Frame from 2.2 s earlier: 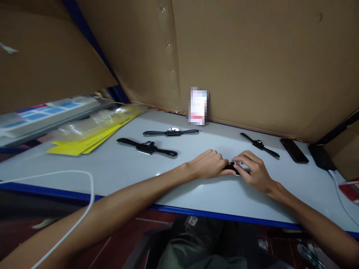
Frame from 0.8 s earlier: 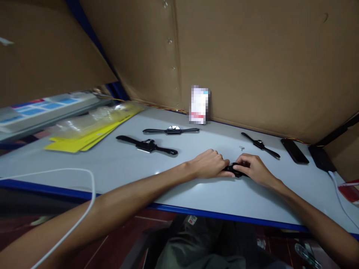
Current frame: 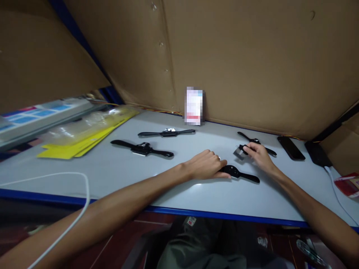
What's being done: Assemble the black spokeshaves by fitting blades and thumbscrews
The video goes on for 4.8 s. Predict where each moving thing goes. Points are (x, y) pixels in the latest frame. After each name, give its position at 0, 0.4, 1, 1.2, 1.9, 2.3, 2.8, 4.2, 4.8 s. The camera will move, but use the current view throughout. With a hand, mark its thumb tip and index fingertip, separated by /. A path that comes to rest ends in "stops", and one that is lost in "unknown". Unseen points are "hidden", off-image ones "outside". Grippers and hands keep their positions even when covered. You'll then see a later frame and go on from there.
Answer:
black spokeshave: (231, 171) (221, 145) (207, 136) (208, 136) (210, 147) stops
black spokeshave: (169, 133) (169, 133) (169, 133) (169, 133) (170, 133) (197, 146) (226, 165) (228, 167) (227, 168)
left hand: (231, 177)/(217, 169) (221, 149)/(208, 149) (211, 138)/(198, 141) (209, 140)/(199, 139) (172, 138)/(175, 133) (191, 149)/(197, 148) (221, 170)/(230, 154) (234, 173)/(216, 168) (234, 176)/(216, 170)
right hand: (243, 146)/(247, 153) (246, 147)/(252, 154) (250, 148)/(249, 151) (252, 147)/(249, 148) (251, 147)/(248, 150) (250, 148)/(248, 151) (242, 154)/(239, 157) (232, 165)/(229, 165) (231, 166)/(232, 168)

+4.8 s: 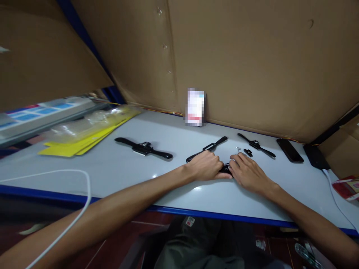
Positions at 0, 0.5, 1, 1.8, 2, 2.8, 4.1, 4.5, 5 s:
left hand: (233, 177)/(215, 171) (232, 183)/(214, 173) stops
right hand: (231, 167)/(231, 169) (231, 172)/(230, 173) (231, 173)/(227, 175) (230, 173)/(229, 176) (230, 171)/(230, 172) (231, 174)/(228, 177) (231, 172)/(228, 172) (232, 170)/(230, 172) (230, 175)/(228, 179)

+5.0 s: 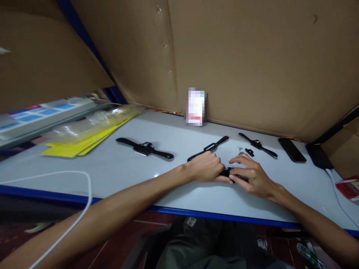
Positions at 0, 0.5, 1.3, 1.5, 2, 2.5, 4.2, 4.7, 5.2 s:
black spokeshave: (228, 174) (229, 174) (229, 174) (228, 174) (230, 173) hidden (209, 137) (216, 138) (229, 164)
right hand: (232, 174)/(230, 179) (232, 170)/(229, 170) (230, 170)/(230, 173) (230, 173)/(230, 175) (229, 172)/(234, 173) (244, 149)/(251, 156) unknown

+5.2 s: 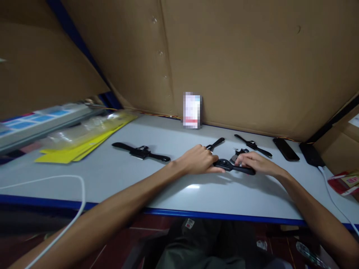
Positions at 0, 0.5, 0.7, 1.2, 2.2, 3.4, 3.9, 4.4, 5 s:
black spokeshave: (209, 148) (209, 148) (208, 148) (206, 148) (203, 139) stops
black spokeshave: (224, 164) (235, 144) (239, 149) (224, 157) (209, 139) stops
black spokeshave: (140, 152) (140, 152) (140, 152) (140, 152) (140, 152) hidden (194, 186) (226, 177) (227, 172)
left hand: (225, 170)/(208, 164) (215, 141)/(213, 129) (211, 148)/(209, 143) (212, 148)/(209, 149) (210, 143)/(214, 136) unknown
right hand: (238, 156)/(238, 166) (239, 149)/(242, 160) (239, 151)/(241, 159) (222, 172)/(225, 174) (221, 182)/(217, 179) (247, 147)/(257, 157) (251, 143)/(261, 154) (230, 163)/(234, 169) (227, 169)/(232, 174)

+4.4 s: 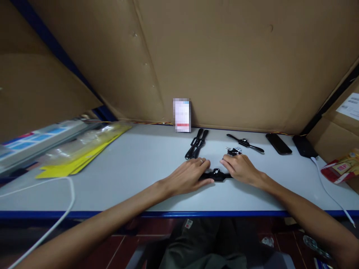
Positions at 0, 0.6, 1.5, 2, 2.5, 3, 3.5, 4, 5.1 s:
right hand: (222, 162)/(227, 168) (220, 168)/(226, 172) (226, 171)/(220, 177) (227, 169)/(223, 174) (226, 173)/(221, 178) (229, 170)/(225, 176) (228, 170)/(220, 174) (218, 174)/(218, 170) (236, 145)/(239, 148)

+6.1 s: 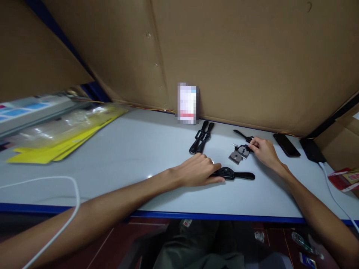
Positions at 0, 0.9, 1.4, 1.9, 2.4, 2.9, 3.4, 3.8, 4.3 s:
black spokeshave: (225, 173) (229, 177) (226, 172) (223, 169) (224, 167) (224, 156) (217, 139) stops
left hand: (223, 180)/(211, 173) (224, 181)/(213, 168) (218, 163)/(220, 158) (217, 165)/(215, 170) (216, 165)/(215, 170) (210, 151)/(209, 136) (215, 146)/(215, 134) (220, 158)/(222, 143) (216, 155)/(219, 141)
right hand: (250, 145)/(249, 147) (243, 193)/(256, 185) (231, 192)/(236, 189) (226, 190)/(218, 180) (213, 199)/(215, 182) (218, 182)/(217, 174) (222, 162)/(216, 150) (259, 143)/(256, 142) (261, 149)/(263, 148)

